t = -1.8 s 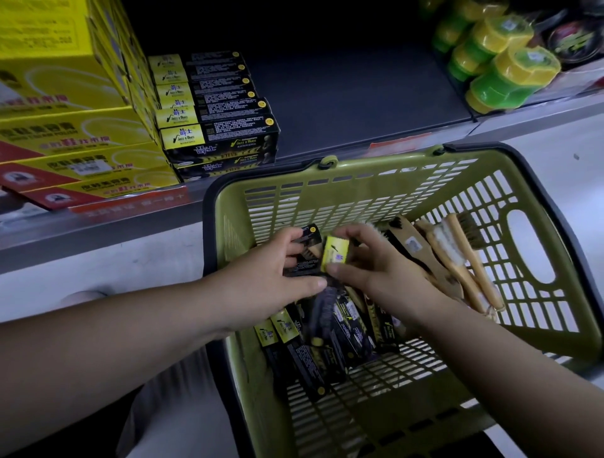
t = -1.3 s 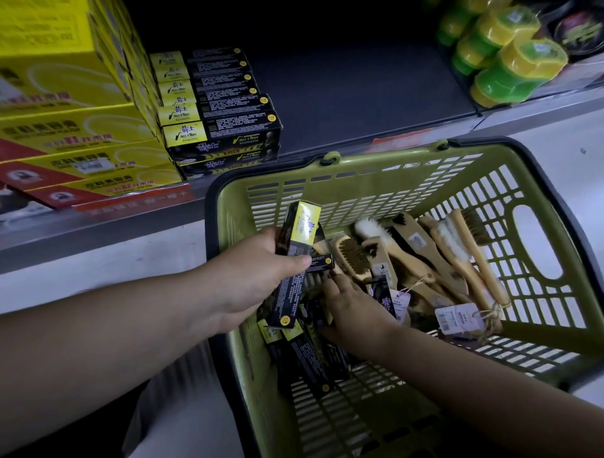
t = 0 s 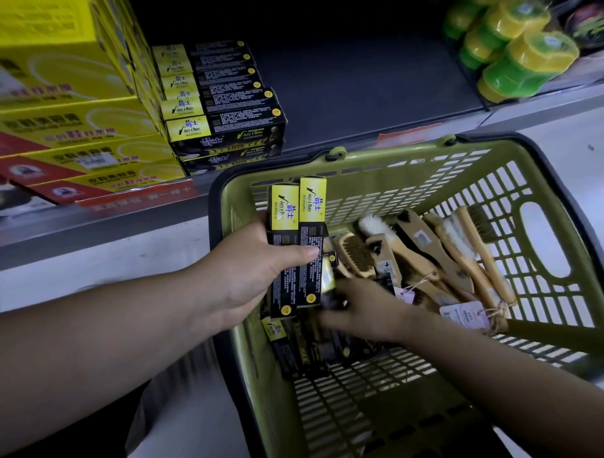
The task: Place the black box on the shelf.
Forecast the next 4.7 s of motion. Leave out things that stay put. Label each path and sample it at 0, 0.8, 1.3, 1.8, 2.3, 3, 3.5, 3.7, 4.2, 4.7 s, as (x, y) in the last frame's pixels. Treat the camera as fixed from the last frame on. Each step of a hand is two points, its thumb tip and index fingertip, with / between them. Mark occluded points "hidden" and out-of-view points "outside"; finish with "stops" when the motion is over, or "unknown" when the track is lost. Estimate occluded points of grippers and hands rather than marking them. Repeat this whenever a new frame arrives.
black and yellow shoe polish box: (284, 250) (222, 196) (220, 194) (221, 185) (222, 167) (237, 138) (230, 22) (211, 52) (203, 50) (203, 50)
black and yellow shoe polish box: (312, 241) (250, 165) (241, 157) (239, 145) (220, 34) (208, 67) stops
black and yellow shoe polish box: (328, 288) (265, 73) (212, 83) stops
black and yellow shoe polish box: hidden hidden hidden hidden (283, 255) (283, 255) (283, 255) (283, 255) (283, 255) (303, 261)
left hand: (324, 253)/(314, 224) (251, 153)/(247, 150) (244, 150)/(260, 153) (238, 140)/(249, 137) (217, 117)/(224, 133) (217, 85)/(243, 105) (241, 139)/(245, 95) (215, 146)/(235, 107) (207, 144)/(233, 98) (282, 207)/(305, 211)
right hand: (315, 320)/(326, 320) (276, 81)/(276, 85) (220, 100)/(212, 67) (226, 56)/(221, 49) (238, 49)/(231, 28) (201, 49)/(205, 65) (253, 23)/outside (231, 47)/(207, 21) (241, 67)/(232, 28) (326, 266)/(305, 246)

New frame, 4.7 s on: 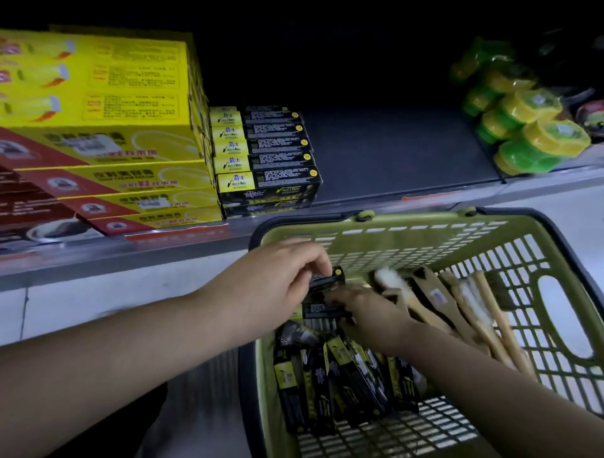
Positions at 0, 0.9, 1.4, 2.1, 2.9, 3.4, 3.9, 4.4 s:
black and yellow shoe polish box: (321, 310) (322, 310) (326, 322) (315, 314) (318, 308) (287, 245) (260, 206) (266, 184)
black and yellow shoe polish box: hidden hidden (354, 362) (340, 307) (342, 300) (320, 236) (287, 191) (289, 172)
black and yellow shoe polish box: hidden hidden hidden hidden (366, 306) (350, 247) (264, 80) (250, 105)
left hand: (314, 264)/(335, 270) (336, 290)/(317, 286) (342, 312)/(337, 298) (345, 311)/(337, 287) (349, 286)/(344, 269) (322, 219)/(319, 200) (281, 168)/(282, 175) (287, 150)/(285, 159)
right hand: (342, 317)/(322, 294) (340, 320)/(334, 332) (346, 358)/(349, 315) (325, 357)/(325, 334) (361, 263)/(357, 255) (329, 256)/(328, 217) (284, 84)/(280, 51) (262, 107)/(259, 89)

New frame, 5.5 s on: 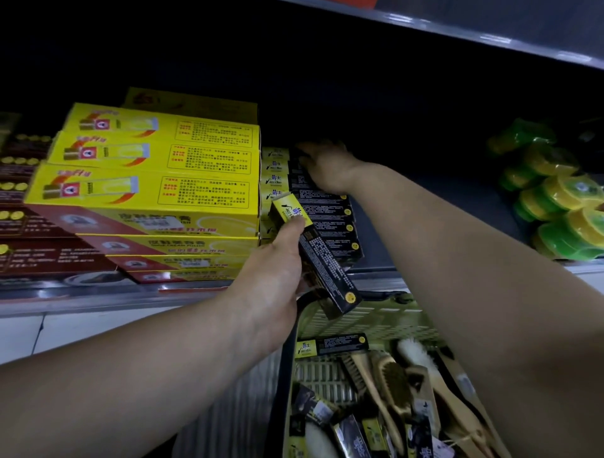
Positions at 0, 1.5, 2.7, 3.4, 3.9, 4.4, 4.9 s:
black and yellow shoe polish box: (316, 253) (312, 235) stops
black and yellow shoe polish box: (331, 345) (331, 345) (389, 355) (357, 390) (359, 400) (342, 393) (340, 388)
black and yellow shoe polish box: hidden outside outside (409, 457) (425, 445) (378, 409) (377, 400)
black and yellow shoe polish box: (352, 438) (352, 438) (352, 438) (352, 438) (352, 438) (352, 438) (390, 407)
left hand: (304, 213)/(323, 232) (299, 298)/(308, 279) (424, 422)/(393, 385) (378, 394)/(376, 381) (383, 409)/(392, 389) (382, 408)/(387, 381) (380, 394)/(381, 374)
right hand: (300, 159)/(293, 140) (330, 252)/(318, 211) (383, 405)/(397, 382) (380, 430)/(369, 398) (414, 385)/(415, 374) (365, 436)/(370, 421) (410, 437)/(380, 393)

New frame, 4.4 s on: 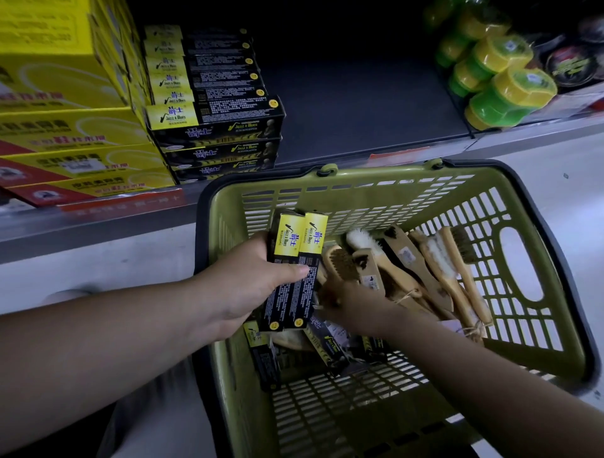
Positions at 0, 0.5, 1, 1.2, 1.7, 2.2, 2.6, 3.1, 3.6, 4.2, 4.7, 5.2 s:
black and yellow shoe polish box: (280, 272) (277, 266) (264, 242) (261, 246) (239, 220) (207, 204) (204, 200) (208, 183) (197, 168) (206, 160) (237, 88) (201, 49)
black and yellow shoe polish box: (306, 270) (303, 262) (294, 234) (292, 237) (275, 209) (246, 189) (242, 185) (246, 165) (242, 20) (208, 68) (202, 69) (202, 69)
black and yellow shoe polish box: (326, 340) (338, 283) (358, 232) (344, 229) (349, 167) (203, 66) (211, 88) stops
left hand: (311, 270)/(315, 247) (306, 258)/(308, 243) (291, 218)/(279, 212) (291, 216)/(278, 200) (274, 190)/(277, 179) (226, 174)/(244, 172) (222, 169)/(242, 168) (223, 146)/(243, 143) (204, 128)/(220, 144) (213, 116)/(221, 127) (212, 89)/(232, 113) (207, 118)/(213, 120)
right hand: (315, 308)/(321, 299) (339, 289)/(314, 263) (353, 204)/(321, 216) (349, 170)/(308, 212) (312, 167)/(317, 142) (191, 68)/(157, 29) (243, 141)/(229, 61) (184, 89)/(206, 50) (247, 28)/outside (219, 72)/(214, 33) (254, 100)/(237, 71) (205, 57)/(193, 33)

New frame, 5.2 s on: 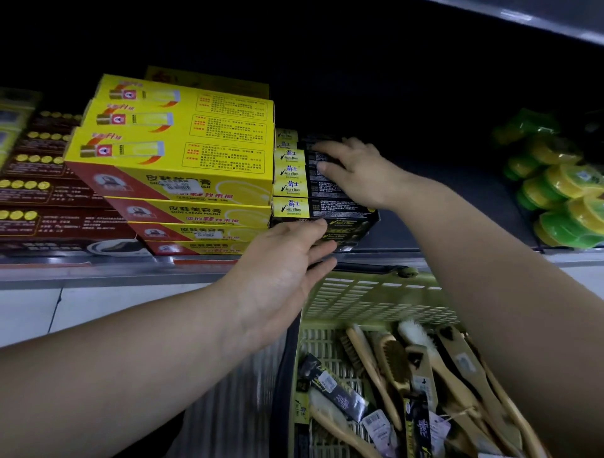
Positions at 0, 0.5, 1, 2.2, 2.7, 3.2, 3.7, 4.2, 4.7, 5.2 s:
black and yellow shoe polish box: (302, 425) (302, 425) (302, 425) (331, 356) (327, 356) (329, 361) (339, 352) (348, 331) (384, 265) (352, 241)
black and yellow shoe polish box: (333, 388) (333, 388) hidden hidden (342, 384) (379, 376) (398, 362) (397, 341) (477, 298) (440, 242)
left hand: (325, 222)/(329, 224) (368, 286)/(378, 259) (385, 352)/(404, 355) (366, 363)/(377, 325) (365, 366)/(381, 330) (372, 366)/(384, 337) (381, 343)/(335, 308) (392, 323)/(345, 289) (449, 250)/(410, 246) (395, 222)/(393, 238)
right hand: (319, 163)/(311, 141) (385, 290)/(369, 265) (296, 416)/(302, 362) (339, 398)/(338, 366) (346, 404)/(351, 376) (368, 411)/(364, 372) (381, 403)/(369, 359) (365, 394)/(370, 333) (447, 304)/(440, 282) (437, 244)/(433, 249)

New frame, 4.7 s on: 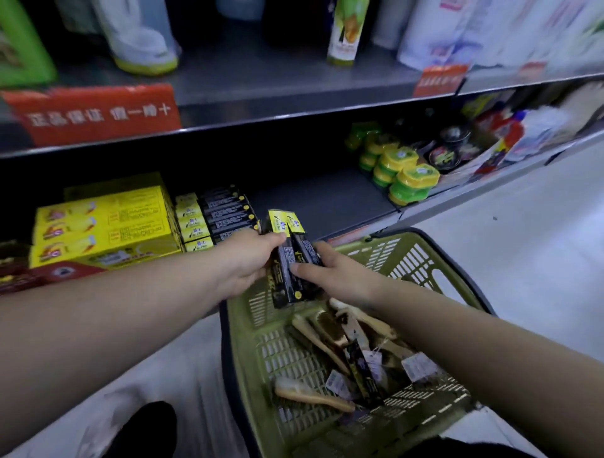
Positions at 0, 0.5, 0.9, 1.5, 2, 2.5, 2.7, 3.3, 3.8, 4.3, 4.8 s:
black and yellow shoe polish box: (281, 260) (254, 252) (255, 276) (245, 286) (238, 276) (237, 271) (240, 262) (259, 212) (220, 175) (205, 191) (205, 191)
black and yellow shoe polish box: (305, 253) (289, 231) (280, 214) (270, 193) (209, 192) (209, 197) stops
left hand: (288, 234)/(278, 240) (258, 230)/(261, 239) (259, 248)/(258, 257) (247, 258)/(244, 266) (235, 247)/(232, 255) (234, 244)/(228, 246) (240, 239)/(234, 241) (248, 232)/(236, 215) (236, 250)/(235, 216) (241, 254)/(235, 217) (272, 253)/(275, 225)
right hand: (289, 262)/(295, 253) (288, 233)/(295, 237) (287, 215)/(293, 224) (284, 195)/(282, 184) (227, 186)/(219, 173) (233, 195)/(226, 177) (259, 231)/(224, 208) (258, 223)/(265, 213) (235, 175)/(230, 157) (217, 186)/(209, 177) (295, 252)/(281, 243)

